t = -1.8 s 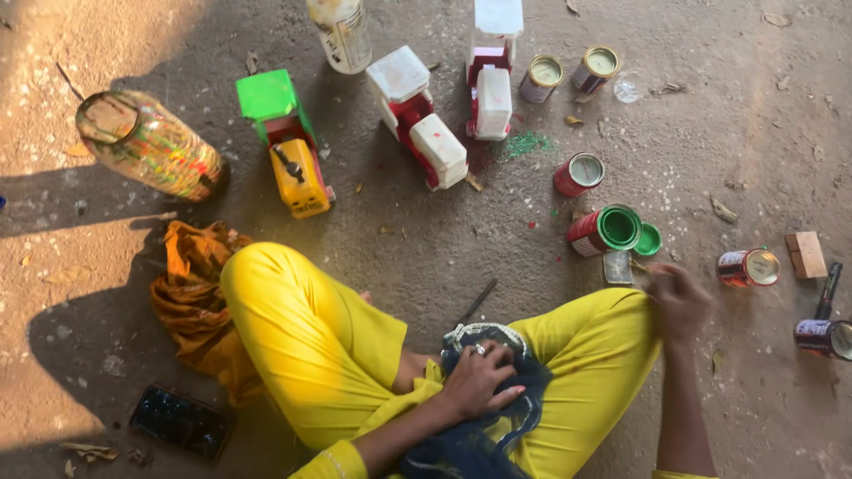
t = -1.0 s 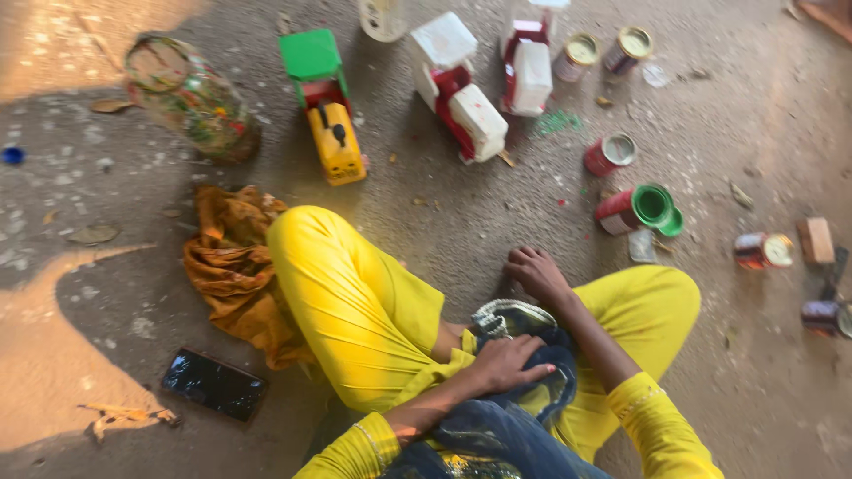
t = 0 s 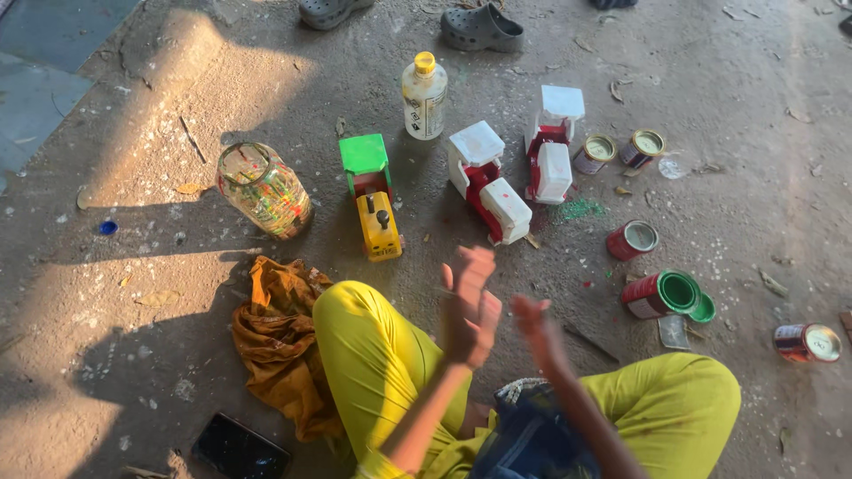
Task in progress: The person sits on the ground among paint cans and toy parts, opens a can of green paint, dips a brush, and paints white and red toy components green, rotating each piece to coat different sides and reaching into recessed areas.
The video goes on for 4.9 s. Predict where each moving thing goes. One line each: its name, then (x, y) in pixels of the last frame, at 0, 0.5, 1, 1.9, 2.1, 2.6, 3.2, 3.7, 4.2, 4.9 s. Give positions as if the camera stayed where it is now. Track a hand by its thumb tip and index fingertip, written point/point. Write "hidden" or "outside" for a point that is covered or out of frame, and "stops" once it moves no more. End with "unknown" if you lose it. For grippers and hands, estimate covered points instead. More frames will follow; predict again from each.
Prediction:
white and red toy truck: (487, 184) (487, 184) (487, 184) (463, 186) (468, 184) (493, 226) (495, 262) (508, 270) (504, 263) (504, 263)
orange rag: (284, 339) (284, 339) (273, 313) (265, 323) stops
left hand: (486, 294)/(480, 266) (287, 340)/(281, 308) (263, 341)/(266, 326) (276, 329)/(274, 334) (280, 325)/(278, 333) (287, 334)/(287, 347) (283, 338)/(282, 350) (285, 333)/(282, 341) (250, 373)/(253, 363) (229, 329)/(227, 319)
right hand: (543, 295)/(508, 287) (350, 386)/(340, 333) (284, 368)/(260, 347) (414, 146)/(454, 94) (422, 148)/(454, 102) (451, 196)/(470, 153) (469, 269)/(447, 220) (500, 302)/(450, 267) (493, 294)/(458, 260) (490, 380)/(499, 384)

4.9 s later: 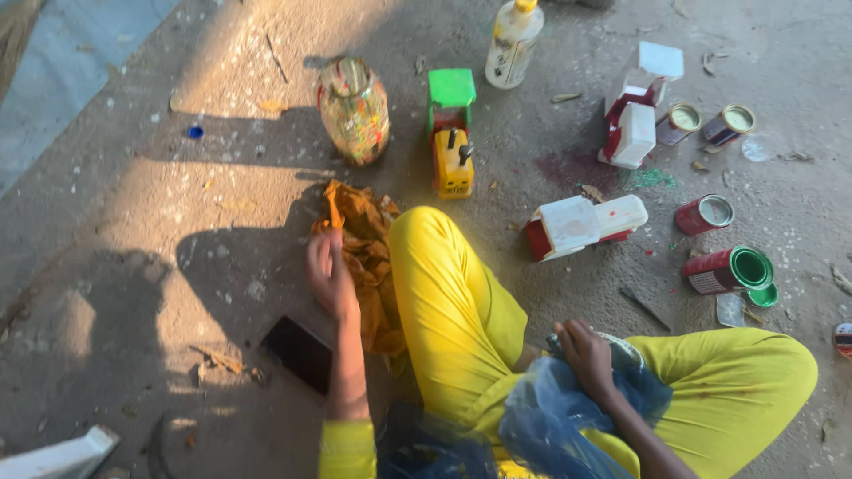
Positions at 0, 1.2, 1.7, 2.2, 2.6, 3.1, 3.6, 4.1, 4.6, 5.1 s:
paint-splattered jar: (353, 110) (370, 141) (359, 131) (361, 135) (362, 137) (360, 132) (355, 122) (361, 123) stops
green paintbrush: hidden hidden hidden hidden (365, 133) (361, 127) (368, 119) (379, 106) (381, 106) (371, 113)
left hand: (333, 235)/(330, 227) (383, 166)/(340, 125) (387, 155)/(345, 113) (389, 156)/(340, 113) (390, 155)/(337, 106) (389, 147)/(331, 101) (382, 132)/(317, 91) (385, 138)/(327, 96) (386, 136)/(329, 93) (394, 147)/(344, 101)
right hand: (557, 327)/(565, 332) (408, 191)/(401, 174) (377, 155)/(374, 151) (363, 154)/(344, 137) (379, 146)/(365, 132) (367, 138)/(357, 130) (380, 114)/(375, 108) (405, 104)/(400, 101) (404, 102)/(397, 100) (365, 128)/(359, 118)

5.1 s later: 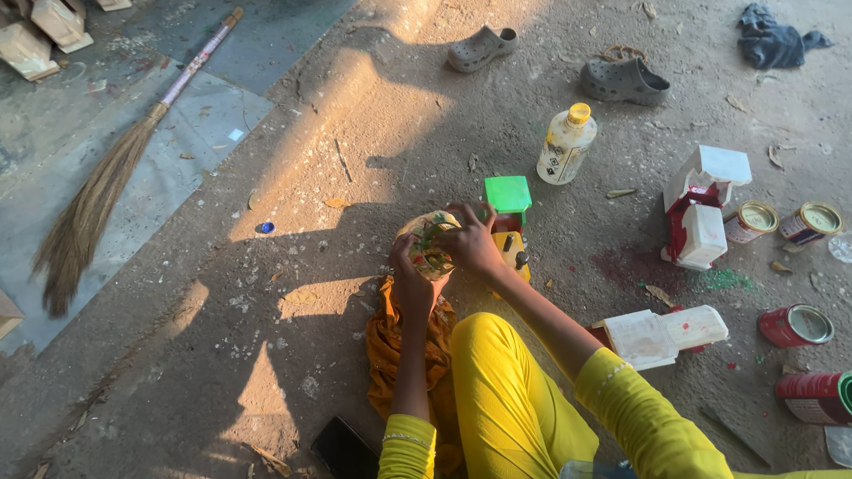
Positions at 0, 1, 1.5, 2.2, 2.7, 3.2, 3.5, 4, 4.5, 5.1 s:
paint-splattered jar: (429, 243) (442, 236) (437, 218) (415, 218) (415, 218) (415, 218) (415, 218) (416, 220) (421, 226) (424, 223)
green paintbrush: (434, 233) (452, 226) (443, 215) (421, 206) (416, 208) (420, 209) (420, 196) (427, 182) (447, 175) (454, 176)
left hand: (455, 262)/(410, 226) (459, 250)/(415, 217) (453, 231)/(401, 186) (364, 194)/(340, 169) outside/(457, 197) outside (432, 229)/(354, 177) (429, 228)/(376, 186) (434, 235)/(383, 194) (435, 237)/(386, 193)
right hand: (428, 247)/(423, 237) (454, 229)/(449, 223) (463, 216)/(456, 207) (433, 198)/(422, 191) (420, 203)/(415, 191) (428, 196)/(418, 188) (434, 180)/(436, 175) (438, 173)/(434, 169) (454, 164)/(454, 163) (468, 163)/(465, 161)

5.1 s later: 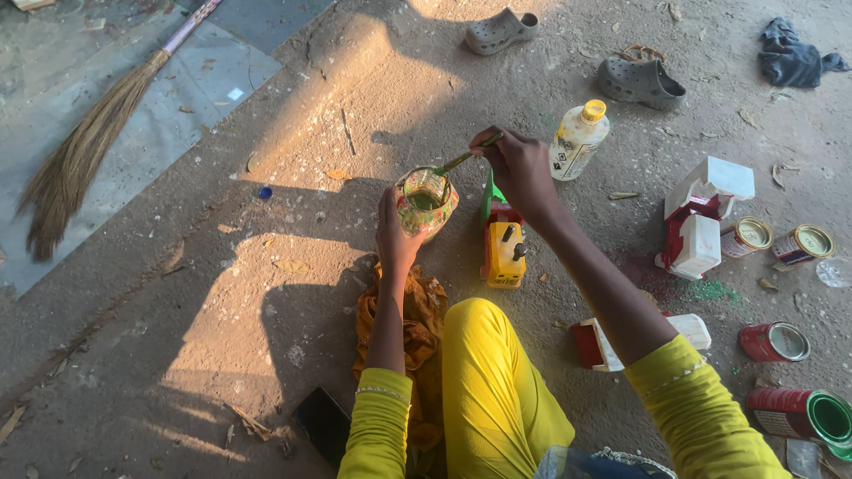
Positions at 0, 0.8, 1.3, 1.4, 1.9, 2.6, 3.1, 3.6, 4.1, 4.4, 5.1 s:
white and red toy truck: (639, 341) (639, 341) (639, 341) (639, 341) (639, 341) (639, 341) (639, 341) (641, 346) (637, 343) (629, 346) (621, 345)
green paintbrush: (463, 157) (484, 156) (597, 317) (611, 341) outside outside outside outside outside outside outside
left hand: (435, 218)/(391, 168) (423, 199)/(359, 177) (618, 359)/(621, 346) (640, 387)/(639, 376) outside outside outside/(661, 457) (644, 385)/(628, 333) (635, 380)/(627, 320) (632, 375)/(621, 321) (623, 363)/(602, 313)
right hand: (478, 146)/(476, 143) (560, 184)/(551, 174) (641, 396)/(636, 381) (655, 423)/(649, 406) outside outside outside outside outside outside outside

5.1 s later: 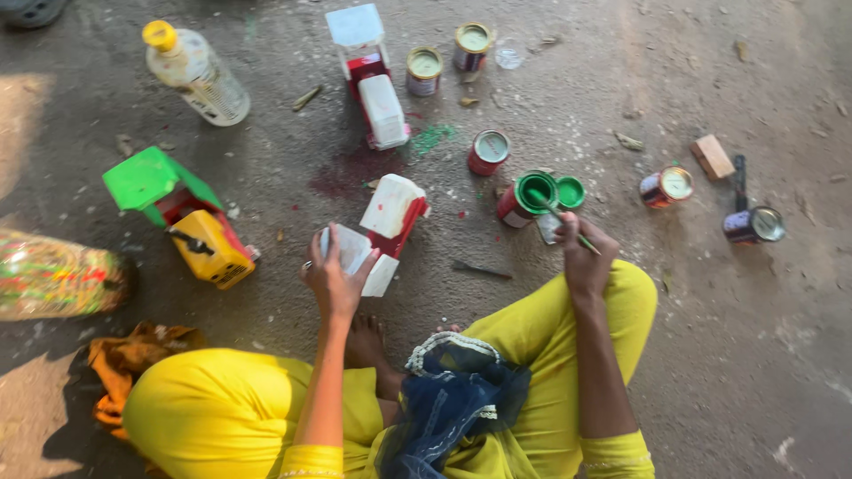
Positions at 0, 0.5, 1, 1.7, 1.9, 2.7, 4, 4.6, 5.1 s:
green paintbrush: (564, 222) (554, 227) (555, 223) (562, 232) (562, 236) (556, 244) (559, 238) stops
left hand: (378, 254)/(333, 225) (380, 247)/(333, 216) (393, 239)/(339, 210) (375, 233)/(329, 198) (372, 232)/(326, 198) (367, 255)/(352, 209) (346, 298)/(358, 216) (356, 299)/(365, 220) (359, 298)/(367, 218)
right hand: (569, 216)/(562, 213) (549, 230)/(554, 215) (552, 220)/(555, 211) (561, 229)/(561, 218) (563, 231)/(560, 219) (551, 245)/(554, 233) (552, 233)/(557, 221) (554, 226)/(556, 217) (554, 225)/(551, 216)

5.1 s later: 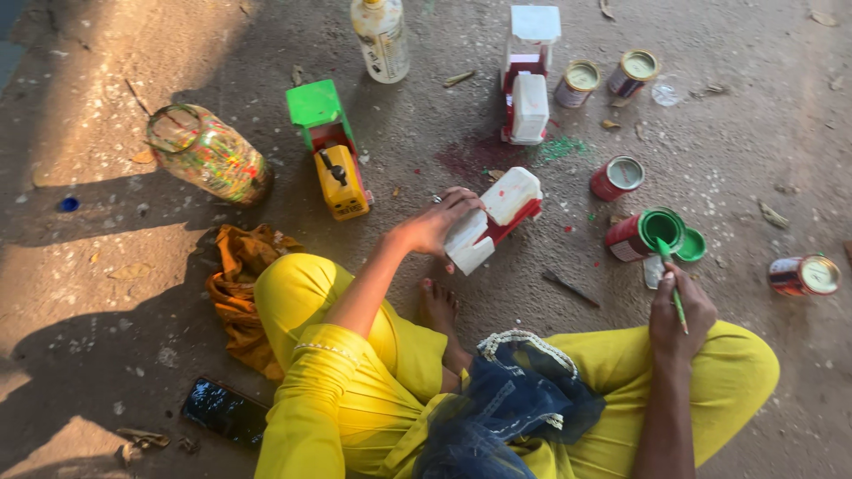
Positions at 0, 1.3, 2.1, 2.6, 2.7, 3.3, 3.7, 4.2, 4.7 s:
white and red toy truck: (493, 220) (492, 224) (490, 215) (489, 213) (491, 211) (490, 210) (496, 207) (513, 225) (499, 233)
green paintbrush: (672, 285) (674, 297) (687, 303) (671, 313) (667, 314) (666, 321) (701, 326) (682, 384) (587, 387)
left hand: (448, 275)/(485, 204) (444, 281)/(478, 212) (454, 276)/(474, 198) (466, 277)/(460, 189) (465, 280)/(458, 189) (462, 278)/(452, 189) (472, 285)/(459, 188) (472, 313)/(475, 235) (470, 327)/(439, 228)
right hand: (670, 273)/(669, 264) (671, 282)/(679, 269) (697, 297)/(697, 278) (671, 302)/(679, 285) (670, 301)/(677, 287) (665, 304)/(675, 291) (706, 309)/(708, 299) (701, 420)/(690, 396) (616, 432)/(615, 405)

